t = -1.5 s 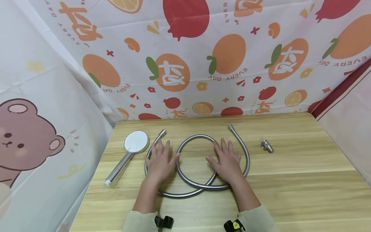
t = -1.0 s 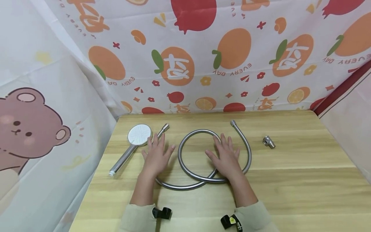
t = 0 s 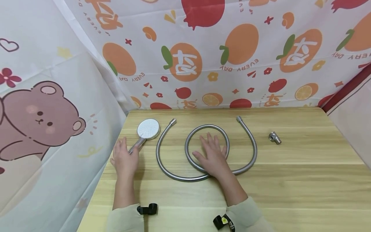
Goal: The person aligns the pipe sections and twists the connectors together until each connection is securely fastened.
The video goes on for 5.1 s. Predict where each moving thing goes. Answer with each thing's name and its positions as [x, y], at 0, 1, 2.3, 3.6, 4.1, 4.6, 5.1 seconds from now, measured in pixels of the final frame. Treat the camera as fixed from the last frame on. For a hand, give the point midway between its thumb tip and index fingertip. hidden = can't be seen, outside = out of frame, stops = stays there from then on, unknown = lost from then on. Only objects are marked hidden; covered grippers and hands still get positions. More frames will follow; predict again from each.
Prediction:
chrome handheld shower head: [142, 140] [144, 137] [148, 122] [161, 119] [162, 119] [149, 120] [150, 118]
flexible metal shower hose: [194, 165] [201, 169] [208, 168] [211, 167] [211, 167] [212, 165] [213, 165]
left hand: [120, 141] [131, 145] [146, 131] [160, 132] [161, 132] [150, 132] [148, 129]

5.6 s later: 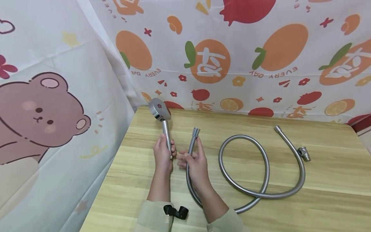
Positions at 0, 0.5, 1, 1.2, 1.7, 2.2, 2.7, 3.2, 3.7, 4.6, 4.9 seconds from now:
chrome handheld shower head: [165, 124] [165, 126] [166, 128] [163, 128] [161, 127] [159, 128] [155, 128] [156, 128] [155, 127] [163, 124] [165, 123]
flexible metal shower hose: [231, 183] [233, 184] [233, 183] [234, 183] [239, 180] stops
left hand: [157, 135] [160, 134] [163, 135] [163, 135] [158, 133] [155, 132] [152, 131] [150, 131] [149, 130] [157, 129] [161, 130]
right hand: [182, 145] [181, 145] [176, 147] [174, 149] [171, 152] [168, 155] [168, 155] [166, 157] [164, 159] stops

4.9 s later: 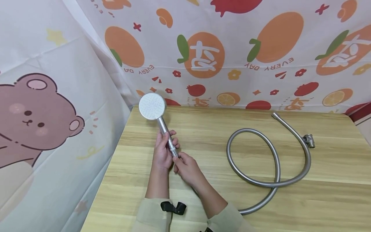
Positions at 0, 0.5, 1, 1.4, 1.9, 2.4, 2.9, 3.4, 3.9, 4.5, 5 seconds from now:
left hand: [157, 128] [159, 130] [159, 131] [159, 136] [160, 135] [161, 136] [158, 135] [154, 132] [155, 129] stops

